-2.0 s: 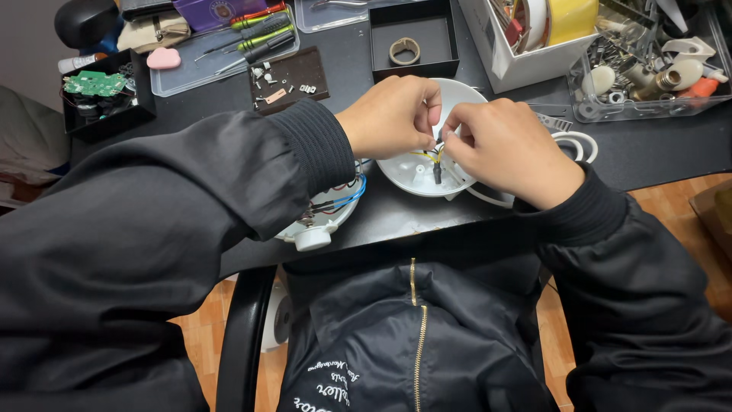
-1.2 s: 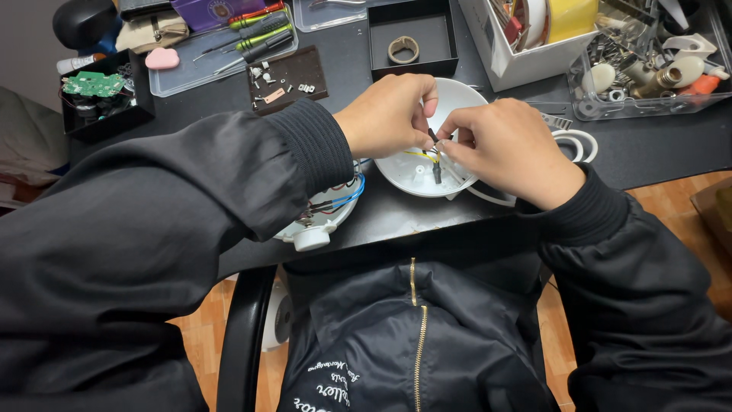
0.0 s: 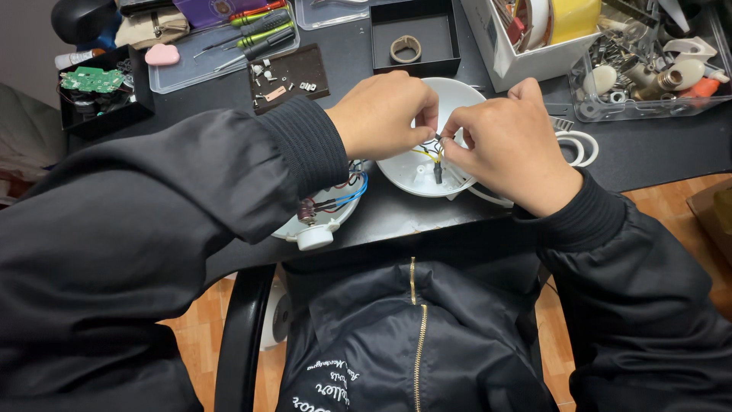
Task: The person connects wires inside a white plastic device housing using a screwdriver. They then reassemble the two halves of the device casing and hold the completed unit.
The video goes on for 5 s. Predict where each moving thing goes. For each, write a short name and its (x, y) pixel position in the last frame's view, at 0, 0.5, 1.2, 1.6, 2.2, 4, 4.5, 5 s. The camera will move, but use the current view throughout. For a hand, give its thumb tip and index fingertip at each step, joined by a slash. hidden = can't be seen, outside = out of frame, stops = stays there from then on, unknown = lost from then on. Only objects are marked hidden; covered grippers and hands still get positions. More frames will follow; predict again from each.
small black wire insulation sleeve: (438, 136) (439, 133) (452, 104) (467, 98) hidden hidden hidden hidden
left hand: (422, 128)/(426, 135) (428, 123)/(429, 126) (438, 93)/(439, 97) (458, 99)/(453, 101) (433, 170)/(423, 165) (372, 139)/(362, 136) (408, 138)/(409, 124) (417, 140)/(416, 140)
right hand: (446, 135)/(458, 145) (445, 139)/(446, 136) (456, 128)/(451, 126) (476, 98)/(479, 103) (458, 172)/(464, 175) unknown

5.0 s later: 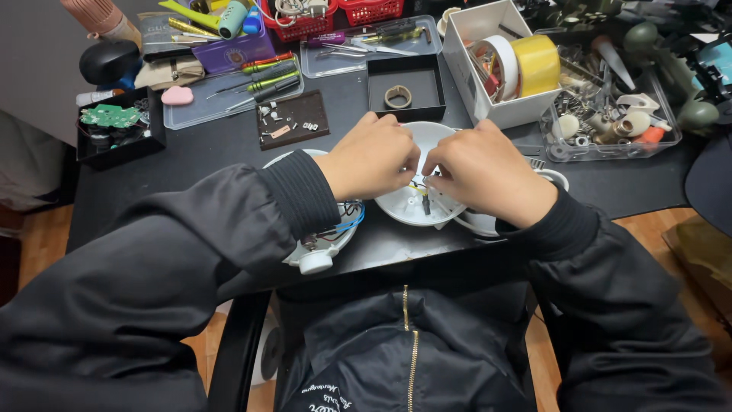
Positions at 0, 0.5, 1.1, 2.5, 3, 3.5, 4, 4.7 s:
white bowl-shaped housing half with power cord: (422, 174) (422, 174) (422, 174) (435, 167) (447, 147) (433, 143) (436, 149) (437, 158)
left hand: (408, 174)/(407, 173) (420, 168)/(415, 169) (428, 176)/(430, 175) (426, 172)/(420, 172) (436, 157)/(430, 157) (420, 155)/(420, 155) (418, 161)/(419, 160) (419, 169)/(421, 168)
right hand: (438, 179)/(431, 173) (442, 173)/(446, 174) (445, 181)/(444, 173) (435, 162)/(448, 174) (449, 150)/(457, 160) (448, 158)/(444, 156) (448, 165)/(440, 160) (441, 163)/(441, 162)

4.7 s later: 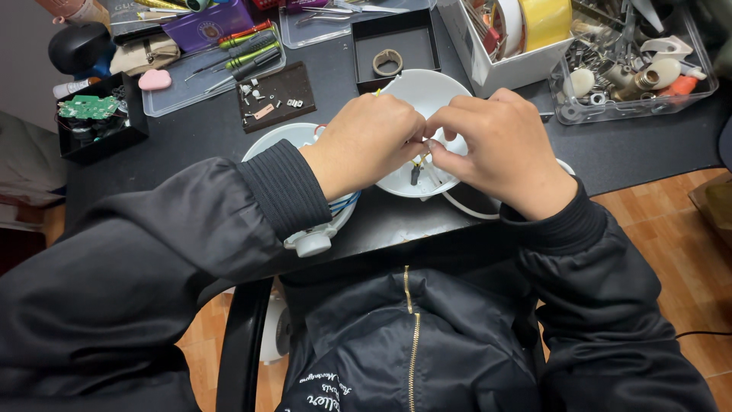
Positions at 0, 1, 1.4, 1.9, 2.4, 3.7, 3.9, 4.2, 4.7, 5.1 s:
white bowl-shaped housing half with power cord: (423, 133) (423, 134) (422, 134) (423, 134) (423, 131) (437, 120) stops
white housing half with knob and wiring: (304, 187) (304, 187) (304, 187) (304, 187) (321, 185) (329, 178) (331, 178) (336, 199) stops
left hand: (411, 144)/(414, 142) (413, 142)/(412, 142) (404, 142)/(418, 149) (401, 139)/(418, 150) (421, 149)/(424, 142) (403, 120)/(415, 134) (407, 121)/(418, 134) (416, 124)/(423, 136) (419, 125)/(426, 132) (426, 129)/(430, 133)
right hand: (434, 136)/(433, 134) (435, 135)/(444, 143) (441, 136)/(444, 142) (442, 137)/(443, 142) (437, 140)/(443, 142) (450, 125)/(460, 134) (451, 127)/(455, 134) (450, 127)/(458, 134) (450, 121)/(458, 132) (455, 122)/(450, 121)

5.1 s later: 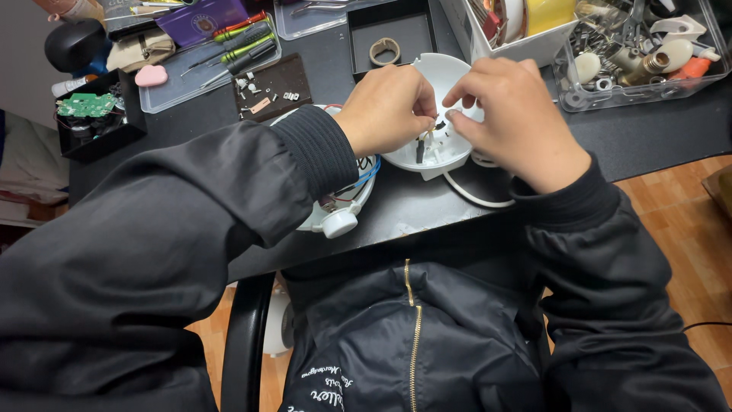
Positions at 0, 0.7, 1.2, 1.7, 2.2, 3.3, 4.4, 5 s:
right hand: (455, 113)/(449, 112) (456, 106)/(463, 111) (449, 101)/(469, 116) (447, 103)/(471, 114) (444, 115)/(460, 114) (454, 101)/(466, 110) (438, 110)/(458, 111) (447, 104)/(464, 126)

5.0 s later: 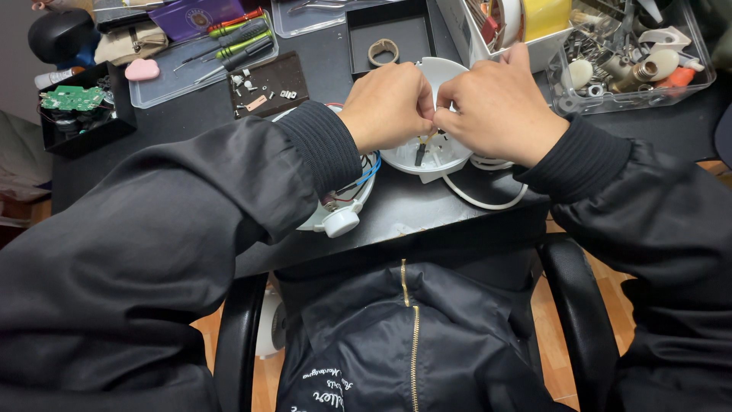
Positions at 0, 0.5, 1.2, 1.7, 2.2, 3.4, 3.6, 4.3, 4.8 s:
right hand: (446, 105)/(462, 127) (438, 104)/(450, 105) (437, 100)/(443, 112) (442, 89)/(457, 107) (436, 97)/(459, 108) (455, 80)/(448, 98) (443, 95)/(453, 106) (432, 105)/(455, 114) (436, 107)/(450, 122)

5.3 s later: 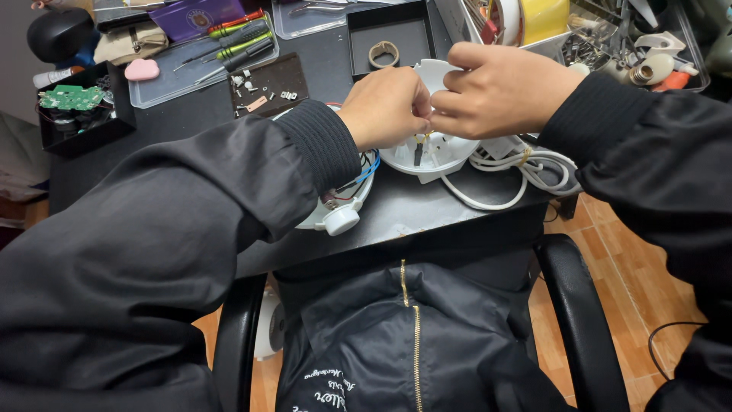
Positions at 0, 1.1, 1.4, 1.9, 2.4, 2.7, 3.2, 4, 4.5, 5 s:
right hand: (444, 96)/(453, 107) (437, 106)/(446, 122) (444, 109)/(454, 129) (460, 93)/(460, 106) (440, 104)/(443, 113) (449, 96)/(461, 113) (435, 111)/(446, 128) (483, 56)/(492, 54) (503, 96)/(496, 99) (498, 107)/(516, 114)

